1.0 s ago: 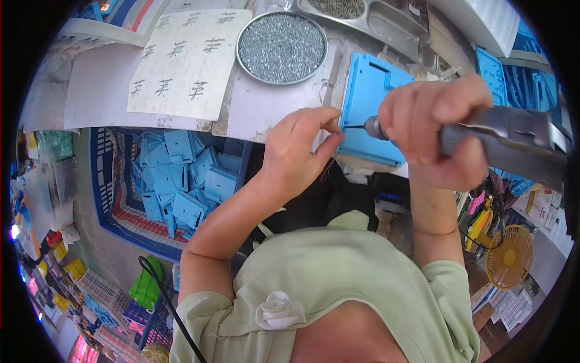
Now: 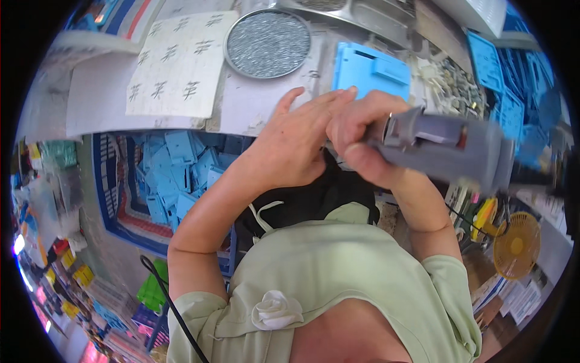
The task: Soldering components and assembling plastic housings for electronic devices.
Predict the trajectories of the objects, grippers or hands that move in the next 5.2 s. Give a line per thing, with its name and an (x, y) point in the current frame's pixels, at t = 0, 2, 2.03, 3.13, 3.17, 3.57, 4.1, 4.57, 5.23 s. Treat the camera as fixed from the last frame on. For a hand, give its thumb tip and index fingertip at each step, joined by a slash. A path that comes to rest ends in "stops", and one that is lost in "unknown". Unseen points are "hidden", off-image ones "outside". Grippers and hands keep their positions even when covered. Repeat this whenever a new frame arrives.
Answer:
gray electric screwdriver: (435, 147) (507, 95) (504, 92) hidden hidden hidden hidden hidden outside
open blue housing with circuit board and wires: hidden hidden hidden (364, 120) (363, 117) (355, 101) (359, 98) (362, 97) (353, 97)
left hand: (319, 147)/(354, 94) outside outside (309, 88)/(332, 79) (310, 85)/(333, 76) (315, 67)/(331, 63) (356, 159)/(374, 145) (306, 140)/(304, 140) (312, 150)/(313, 139)
right hand: (337, 151)/(352, 135) (508, 90)/(488, 54) (507, 89)/(490, 54) (407, 100)/(391, 80) (403, 104)/(395, 80) (393, 100)/(392, 82) (389, 206)/(380, 183) (335, 145)/(337, 131) (382, 125)/(385, 109)

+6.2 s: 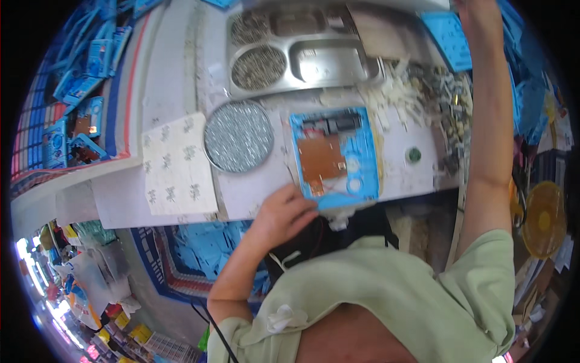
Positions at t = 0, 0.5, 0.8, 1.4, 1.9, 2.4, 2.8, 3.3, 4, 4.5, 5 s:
small white plastic lever: hidden hidden hidden (421, 132) (384, 199) (381, 205) (426, 190) (379, 170) (356, 166) (366, 166) (366, 166)
small metal spring: hidden hidden hidden hidden (357, 192) (353, 181) (349, 173) (345, 164) (342, 165) hidden hidden
small silver motor: hidden hidden hidden hidden hidden hidden hidden hidden hidden (450, 129) (440, 148)
left hand: (312, 214)/(312, 205) (311, 210)/(312, 201) (309, 222)/(312, 204) (322, 60)/(320, 50) (336, 181)/(337, 175) (361, 196)/(357, 190) (361, 174)/(358, 167) (341, 162)/(335, 162) (339, 160)/(334, 161) (357, 166)/(357, 156) (437, 142)/(432, 139)

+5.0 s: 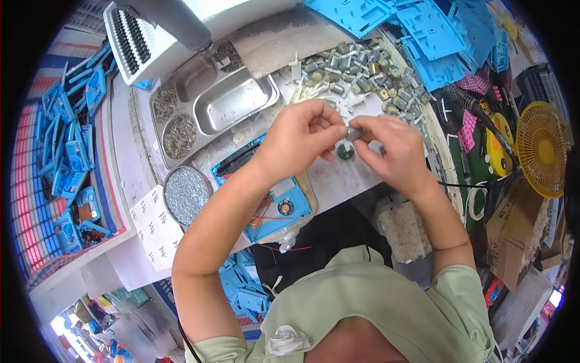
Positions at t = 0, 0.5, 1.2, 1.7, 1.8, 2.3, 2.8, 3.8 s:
small silver motor: (353, 133) (375, 115) (384, 162) (374, 180) (376, 180) (342, 182) (384, 146) (351, 146)
blue plastic cover panel: (352, 11) (354, 3) (477, 14) (480, 35) (480, 44) stops
left hand: (344, 129)/(341, 128) (362, 37)/(349, 29) (450, 41)/(452, 38) (462, 55)/(464, 49) (451, 55)/(456, 49) (346, 29)/(348, 25) (350, 23)/(348, 16) (301, 215)/(302, 202)
right hand: (359, 144)/(356, 122) (371, 132)/(372, 103) (378, 176)/(381, 150) (367, 196)/(370, 169) (369, 197)/(372, 169) (342, 200)/(337, 170) (379, 165)/(376, 136) (358, 152)/(343, 137)

